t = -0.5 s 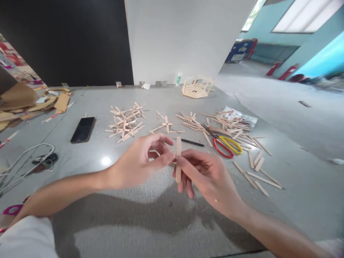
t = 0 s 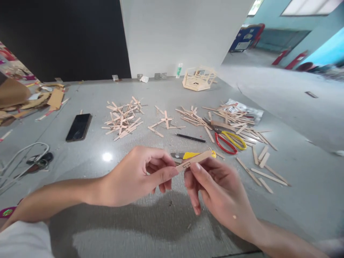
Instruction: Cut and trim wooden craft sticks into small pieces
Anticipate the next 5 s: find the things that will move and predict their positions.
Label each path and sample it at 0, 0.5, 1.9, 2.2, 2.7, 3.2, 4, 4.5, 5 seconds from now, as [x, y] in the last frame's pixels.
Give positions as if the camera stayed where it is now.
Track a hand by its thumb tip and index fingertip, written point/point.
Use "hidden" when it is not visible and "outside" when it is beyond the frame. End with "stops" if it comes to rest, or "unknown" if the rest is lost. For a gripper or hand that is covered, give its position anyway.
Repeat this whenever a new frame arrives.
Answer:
notched wooden craft stick: [193, 161] [198, 168] [168, 139] [167, 137] [167, 136] [173, 149] [177, 152] [175, 153] [180, 168]
slim gold and black craft knife: [178, 167] [178, 167] [178, 167] [174, 166] [195, 177] [184, 150] [182, 153] [183, 155] [218, 181]
left hand: [182, 169]/[175, 180] [182, 169]/[175, 170] [154, 141]/[149, 153] [153, 141]/[147, 153] [152, 141]/[148, 154] [150, 155]/[148, 167] [150, 159]/[150, 167] [153, 157]/[150, 167] [166, 163]/[163, 176]
right hand: [192, 164]/[189, 177] [196, 170]/[189, 166] [204, 140]/[195, 142] [175, 167]/[166, 166] [181, 159]/[169, 153] [184, 142]/[171, 151] [193, 139]/[185, 153] [201, 138]/[190, 154] [195, 184]/[192, 174]

